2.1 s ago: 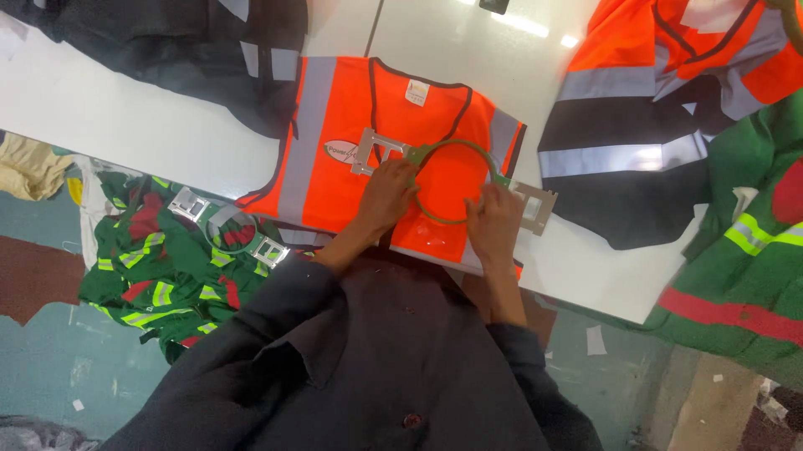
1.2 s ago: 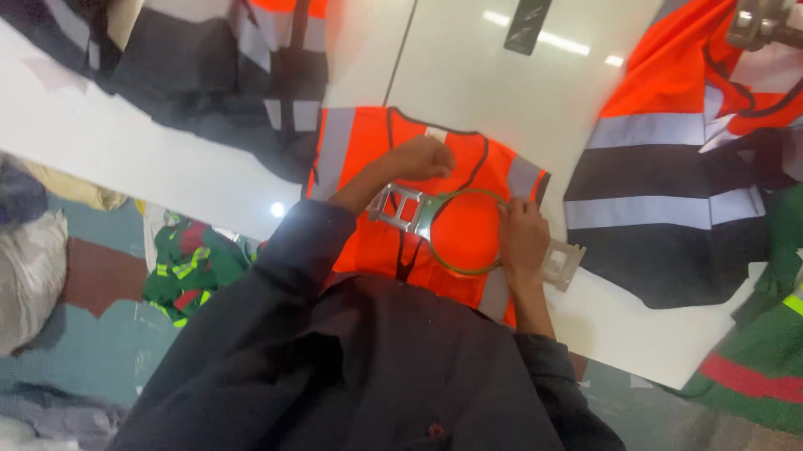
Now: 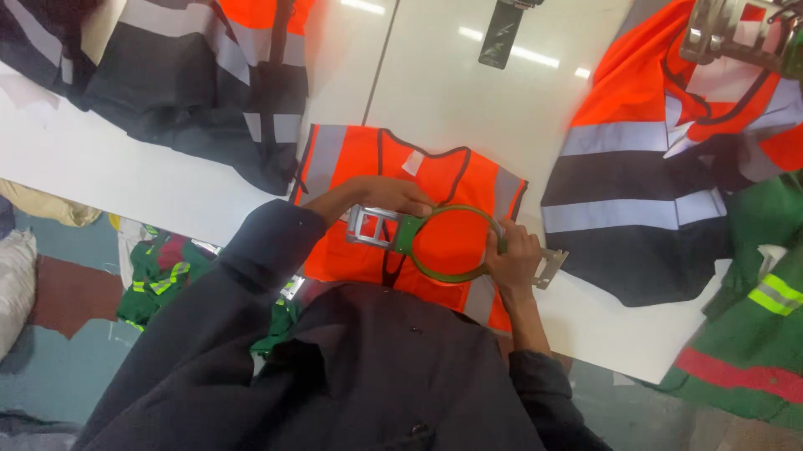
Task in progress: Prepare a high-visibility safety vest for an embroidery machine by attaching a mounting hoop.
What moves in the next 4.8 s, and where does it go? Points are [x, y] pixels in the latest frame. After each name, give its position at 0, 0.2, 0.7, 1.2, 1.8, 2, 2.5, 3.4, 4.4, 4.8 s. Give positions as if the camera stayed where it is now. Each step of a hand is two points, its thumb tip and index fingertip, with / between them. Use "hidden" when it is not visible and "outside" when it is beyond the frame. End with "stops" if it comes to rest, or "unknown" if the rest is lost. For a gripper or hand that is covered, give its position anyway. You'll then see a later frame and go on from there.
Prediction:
orange high-visibility safety vest: [401, 232] [409, 225] [414, 235] [407, 206] [405, 204] [401, 206] [397, 204] [378, 203] [434, 222] [439, 215]
green hoop with metal brackets: [453, 244] [458, 256] [474, 280] [470, 255] [452, 252] [451, 257] [450, 252] [434, 250] [492, 274] [492, 261]
left hand: [428, 214]/[425, 222] [421, 240]/[432, 237] [418, 283]/[445, 274] [420, 245]/[436, 240] [404, 231]/[417, 233] [411, 237]/[418, 234] [404, 228]/[404, 228] [383, 230]/[393, 234] [439, 282]/[455, 242] [453, 264]/[461, 236]
right hand: [493, 232]/[501, 223] [496, 239]/[507, 219] [451, 279]/[450, 270] [420, 276]/[414, 254] [406, 264]/[407, 234] [406, 271]/[401, 240] [394, 267]/[396, 225] [385, 255]/[385, 241] [444, 295]/[448, 246] [434, 279]/[438, 240]

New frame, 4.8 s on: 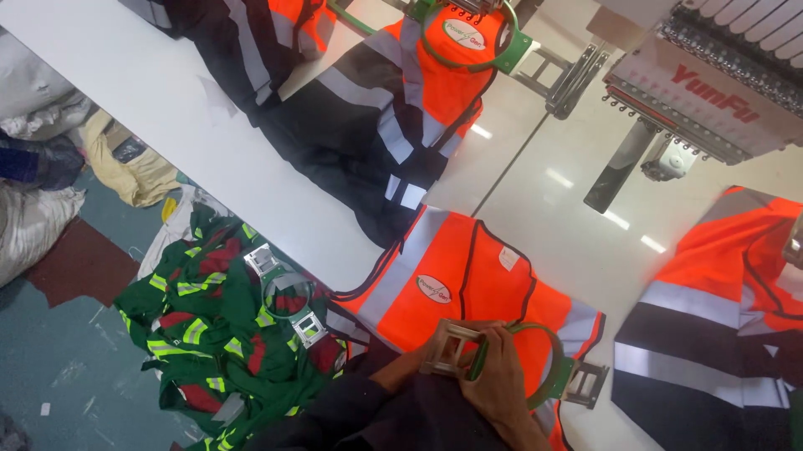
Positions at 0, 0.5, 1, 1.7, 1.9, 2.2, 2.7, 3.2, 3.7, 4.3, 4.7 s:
orange high-visibility safety vest: [462, 307] [461, 290] [423, 327] [435, 329] [426, 323] [417, 326] [438, 361] [458, 339] [458, 339] [445, 337] [446, 344]
green hoop with metal brackets: [521, 366] [535, 373] outside outside outside outside [618, 437] outside [687, 443] [670, 446] [670, 446]
thin green ring with screw clamp: hidden hidden hidden hidden hidden hidden outside [446, 287] [321, 226] [290, 193] [290, 193]
left hand: [476, 357]/[489, 332] [508, 360]/[532, 336] outside outside/[561, 419] outside/[555, 424] [521, 431]/[539, 417] outside [435, 202]/[433, 207] [294, 198]/[298, 200] [386, 247]/[367, 244] [409, 256]/[396, 262]
right hand: [466, 364]/[485, 329] [497, 395]/[534, 343] outside [580, 447]/[578, 437] [582, 441]/[576, 432] [567, 436]/[559, 424] outside/[613, 445] outside [641, 393]/[656, 385] [500, 316]/[497, 310] [520, 321]/[500, 297]

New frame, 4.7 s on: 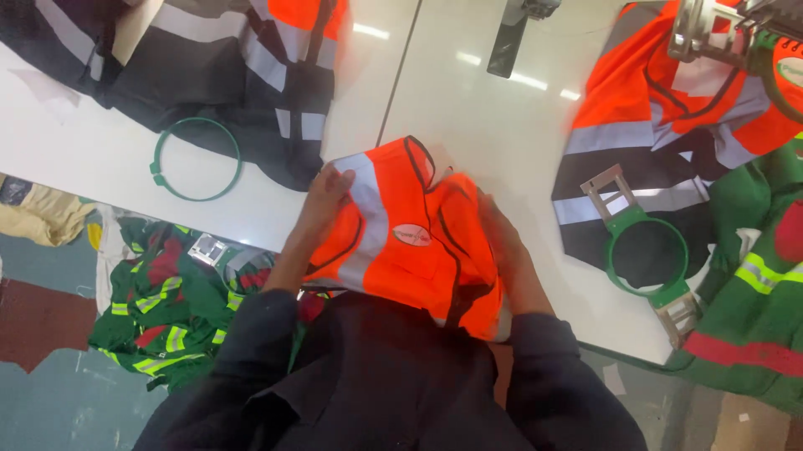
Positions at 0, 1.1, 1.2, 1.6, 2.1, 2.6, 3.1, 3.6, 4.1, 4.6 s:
orange high-visibility safety vest: [414, 244] [466, 219] [459, 179] [432, 187] [429, 182] [425, 191] stops
thin green ring with screw clamp: [199, 159] [199, 159] [199, 159] [199, 159] [199, 159] [199, 159] [301, 175] [444, 184] [423, 152] [443, 146]
left hand: [349, 177]/[342, 189] [311, 78]/[301, 61] [369, 50]/[359, 28] [377, 150]/[366, 112] [410, 232]/[410, 195] [305, 197]/[284, 176] [313, 244]/[323, 232] [402, 228]/[414, 217] [382, 132]/[378, 129] [404, 134]/[403, 131]
right hand: [474, 193]/[452, 179] [670, 178]/[694, 204] [631, 111]/[670, 103] [480, 227]/[516, 204] [464, 247]/[500, 224] [479, 266]/[516, 244] [497, 259]/[505, 245] [478, 203]/[491, 196] [444, 181]/[460, 186] [458, 183]/[463, 186]

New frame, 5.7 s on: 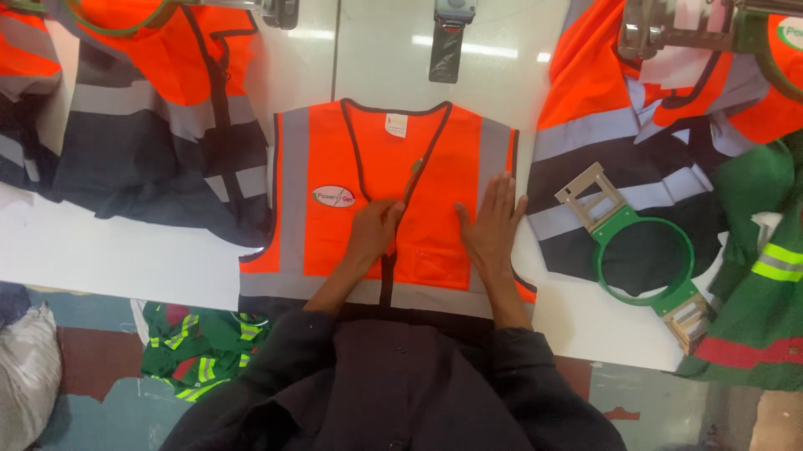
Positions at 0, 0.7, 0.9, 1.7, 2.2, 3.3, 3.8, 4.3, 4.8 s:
thin green ring with screw clamp: [418, 175] [408, 165] [405, 173] [396, 174] [398, 179] hidden hidden [387, 185] [387, 185]
left hand: [400, 207]/[396, 204] [395, 165]/[394, 166] [393, 179]/[396, 178] [393, 179]/[397, 170] [395, 186]/[396, 179] [393, 182]/[400, 176] [386, 184]/[392, 179] [382, 221]/[372, 193] [378, 234]/[373, 199]
right hand: [456, 205]/[496, 177] [427, 243]/[485, 190] [430, 243]/[488, 190] [452, 155]/[479, 121] [452, 156]/[479, 122] [453, 173]/[481, 142] [453, 175]/[479, 145] [453, 183]/[480, 152] [451, 210]/[481, 179]

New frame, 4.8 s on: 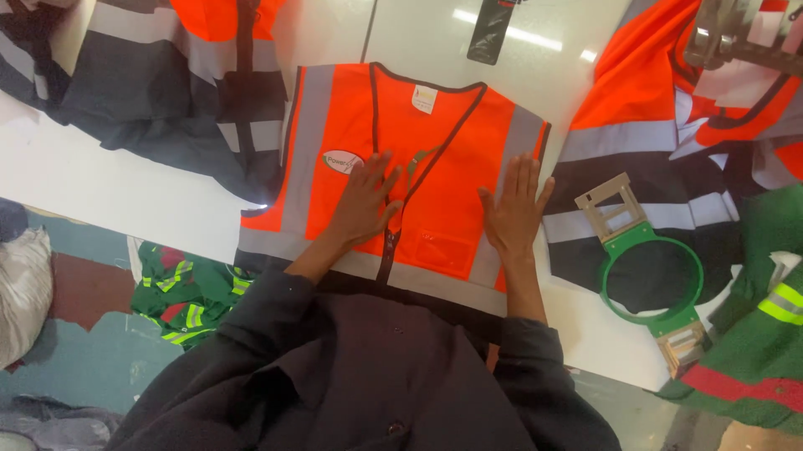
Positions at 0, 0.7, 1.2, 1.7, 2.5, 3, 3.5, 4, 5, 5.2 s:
green hoop with metal brackets: [652, 278] [652, 278] [652, 278] [652, 278] [652, 278] [652, 278] [653, 272] [646, 252] [449, 194] [445, 191]
left hand: [400, 204]/[399, 167] [413, 205]/[403, 192] [426, 219]/[410, 172] [430, 212]/[410, 161] [430, 223]/[411, 175] [432, 224]/[412, 173] [431, 199]/[414, 157] [425, 194]/[425, 164] [355, 159]/[364, 152] [354, 161]/[363, 157]
right hand: [481, 189]/[517, 159] [477, 194]/[515, 170] [471, 201]/[517, 175] [464, 203]/[518, 176] [467, 204]/[519, 180] [466, 205]/[518, 181] [672, 300]/[705, 306] [682, 287]/[695, 281] [493, 186]/[493, 164] [492, 183]/[492, 161]

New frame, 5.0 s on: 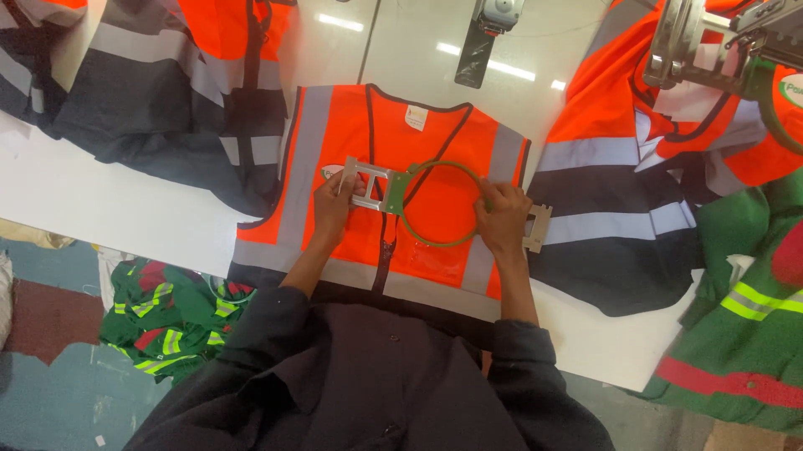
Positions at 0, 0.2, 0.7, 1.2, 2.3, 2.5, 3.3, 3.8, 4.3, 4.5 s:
left hand: [350, 175]/[358, 170] [350, 177]/[358, 174] [349, 177]/[357, 175] [351, 177]/[358, 176] [370, 183]/[368, 162] [417, 183]/[419, 158] [418, 165]/[417, 162] [404, 149]/[403, 154] [410, 166]/[405, 154] [411, 164]/[405, 153]
right hand: [480, 200]/[479, 180] [479, 198]/[478, 177] [480, 197]/[478, 177] [481, 194]/[480, 175] [493, 213]/[522, 194] [481, 202]/[494, 186] [477, 192]/[479, 177] [481, 196]/[478, 176] stops

